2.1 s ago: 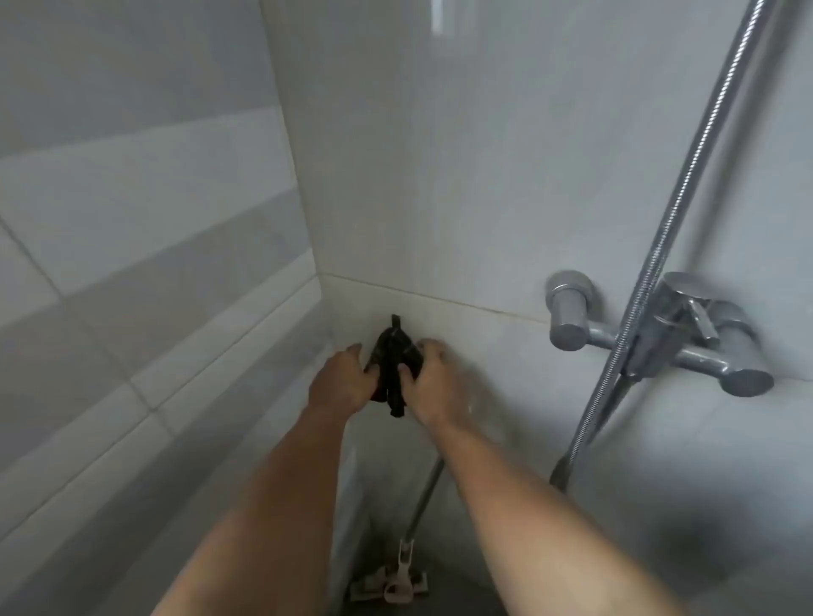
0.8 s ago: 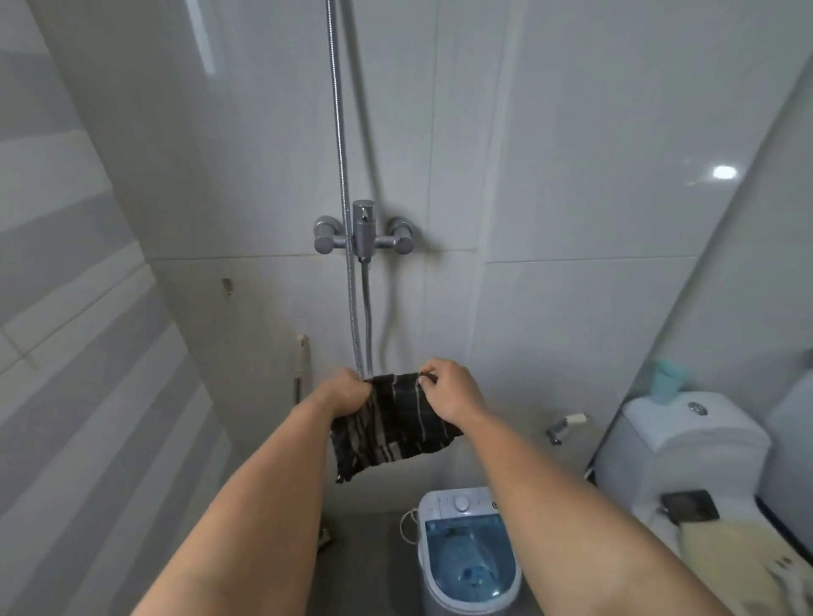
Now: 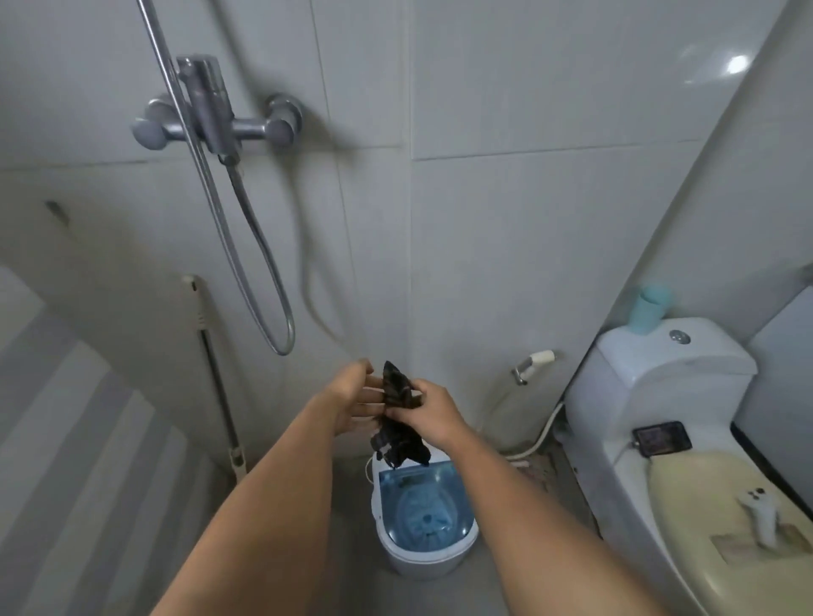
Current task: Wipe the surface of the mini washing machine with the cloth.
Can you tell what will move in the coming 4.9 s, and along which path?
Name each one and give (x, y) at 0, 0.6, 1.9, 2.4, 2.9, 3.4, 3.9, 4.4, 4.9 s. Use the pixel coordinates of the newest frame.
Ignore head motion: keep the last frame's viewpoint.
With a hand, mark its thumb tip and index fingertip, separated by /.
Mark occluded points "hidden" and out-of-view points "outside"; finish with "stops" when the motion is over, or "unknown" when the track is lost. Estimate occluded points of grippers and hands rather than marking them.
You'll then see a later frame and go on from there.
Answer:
dark striped cloth: (399, 419) (385, 452) (381, 453) (381, 451) (380, 453) (382, 446) (395, 438) (429, 438) (432, 433)
left hand: (372, 375)/(394, 390) (372, 491)/(379, 491) (377, 509)/(375, 486) (396, 541)/(375, 484) (395, 543)/(375, 484) (395, 545)/(375, 484) (394, 548)/(376, 486) (394, 550)/(377, 487) (397, 543)/(378, 481)
right hand: (387, 415)/(391, 396) (383, 468)/(384, 451) (380, 464)/(381, 446) (382, 461)/(384, 443) (382, 461)/(385, 442) (382, 457)/(384, 438) (408, 441)/(409, 436) (431, 452)/(437, 440) (433, 443)/(439, 428)

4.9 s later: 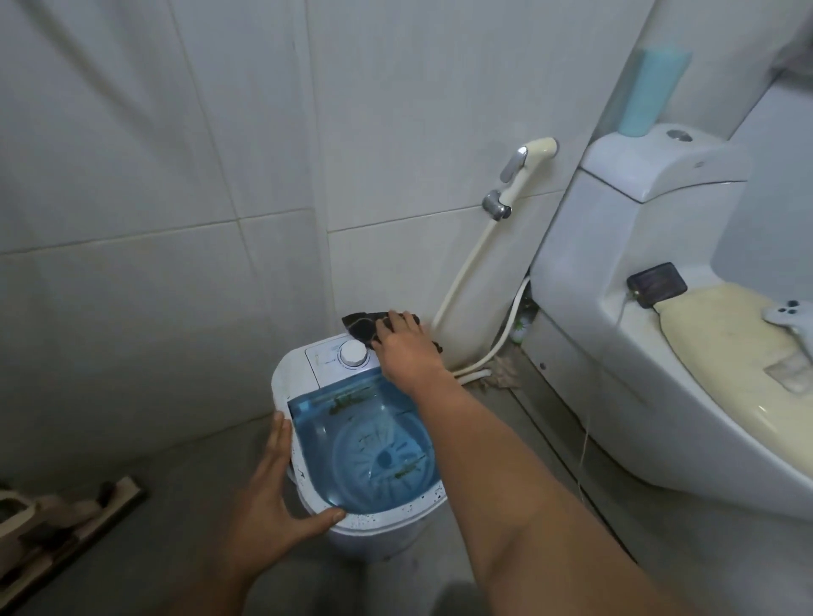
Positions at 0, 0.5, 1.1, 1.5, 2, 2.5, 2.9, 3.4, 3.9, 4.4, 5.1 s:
dark striped cloth: (372, 326) (394, 334) (421, 367) (434, 378) (453, 410) (442, 456) (401, 507) (352, 534) (313, 518) (300, 486) (274, 427)
left hand: (344, 515)/(288, 413) (341, 526)/(289, 419) (344, 531)/(299, 426) (343, 527)/(295, 421) (338, 531)/(293, 423) (336, 538)/(290, 422) (330, 539)/(289, 424) (323, 534)/(284, 425) (306, 499)/(283, 424) (320, 521)/(285, 435) (333, 532)/(302, 455)
right hand: (378, 340)/(382, 319) (405, 344)/(408, 340) (430, 380)/(429, 373) (446, 390)/(442, 391) (462, 428)/(457, 411) (443, 487)/(452, 451) (404, 544)/(406, 502) (357, 569)/(351, 529) (314, 547)/(318, 508) (301, 502)/(301, 473) (287, 435)/(282, 412)

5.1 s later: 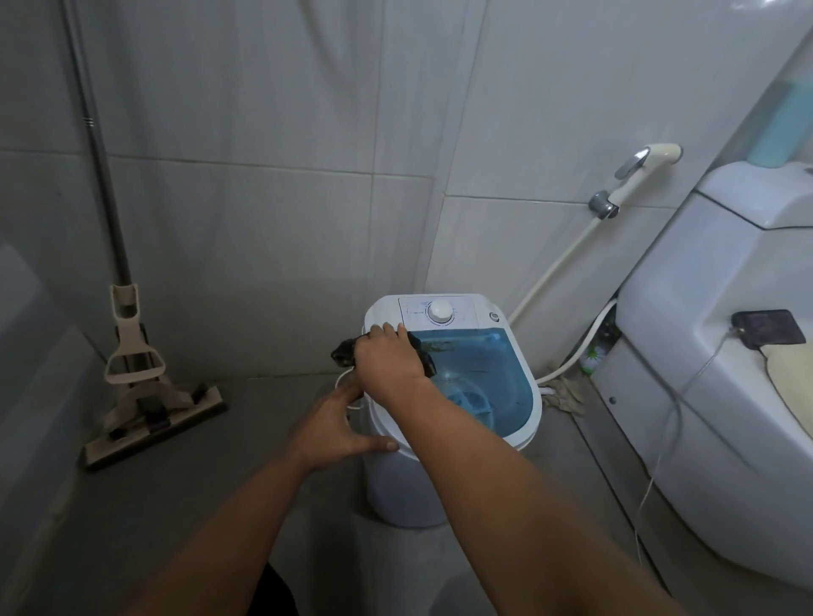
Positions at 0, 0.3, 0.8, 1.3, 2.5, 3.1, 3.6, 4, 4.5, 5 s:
dark striped cloth: (362, 349) (361, 326) (375, 299) (385, 316) (462, 303) (464, 306) (488, 310) (468, 311) (469, 315) (497, 316)
left hand: (398, 445)/(380, 380) (397, 444)/(368, 358) (395, 445)/(369, 358) (398, 444)/(373, 356) (401, 447)/(381, 358) stops
right hand: (372, 358)/(370, 341) (369, 334)/(366, 322) (388, 312)/(385, 304) (398, 329)/(394, 318) (482, 307)/(478, 310) (487, 313)/(480, 310) (499, 302)/(497, 309) (488, 320)/(483, 319) (493, 323)/(487, 322) (506, 311)/(502, 321)

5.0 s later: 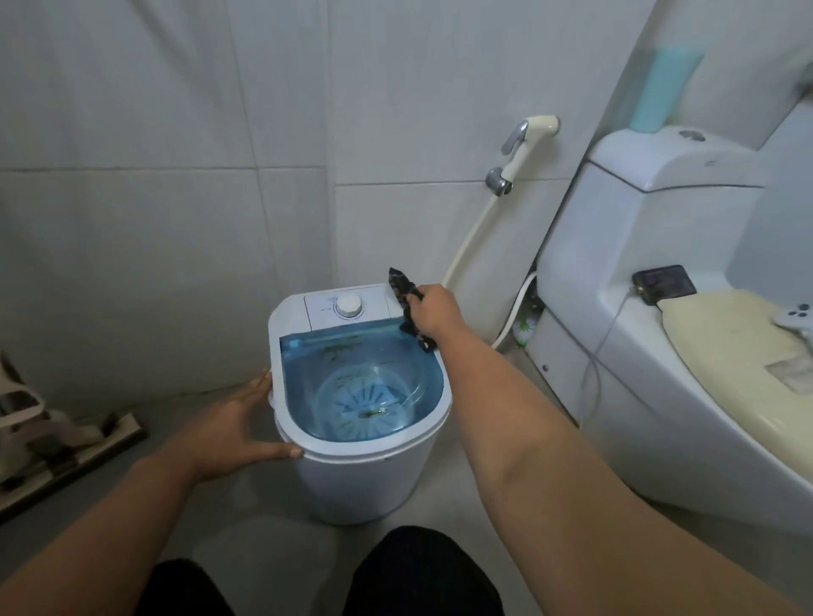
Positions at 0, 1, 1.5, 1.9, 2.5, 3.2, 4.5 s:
dark striped cloth: (406, 302) (411, 403) (307, 449) (270, 418) (266, 348) (414, 330) (373, 361)
left hand: (301, 448)/(279, 361) (298, 458)/(280, 367) (286, 446)/(268, 368) (280, 448)/(270, 376) (295, 451)/(277, 370) stops
right hand: (415, 297)/(413, 307) (415, 428)/(424, 399) (307, 475)/(306, 445) (271, 424)/(277, 407) (280, 357)/(280, 345) (428, 340)/(430, 337) (387, 375)/(386, 356)

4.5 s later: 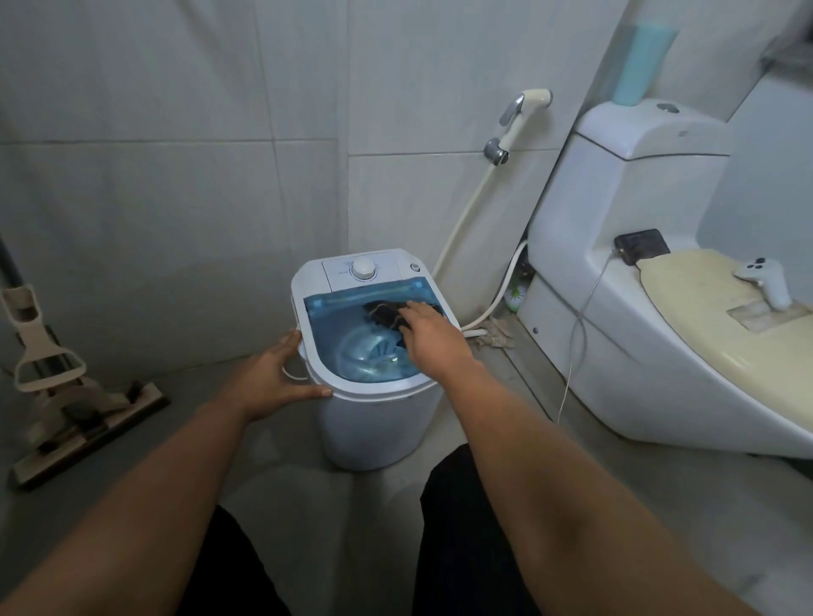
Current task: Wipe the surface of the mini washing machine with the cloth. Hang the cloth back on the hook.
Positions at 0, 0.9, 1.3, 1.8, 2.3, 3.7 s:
dark striped cloth: (391, 315) (311, 365) (375, 360) (450, 292) (206, 187) hidden
left hand: (331, 394)/(303, 326) (329, 393)/(301, 334) (330, 395)/(304, 326) (327, 392)/(301, 326) (179, 147)/(207, 171) unknown
right hand: (405, 326)/(402, 311) (324, 379)/(326, 352) (392, 376)/(389, 353) (462, 299)/(461, 306) (223, 175)/(210, 173) unknown

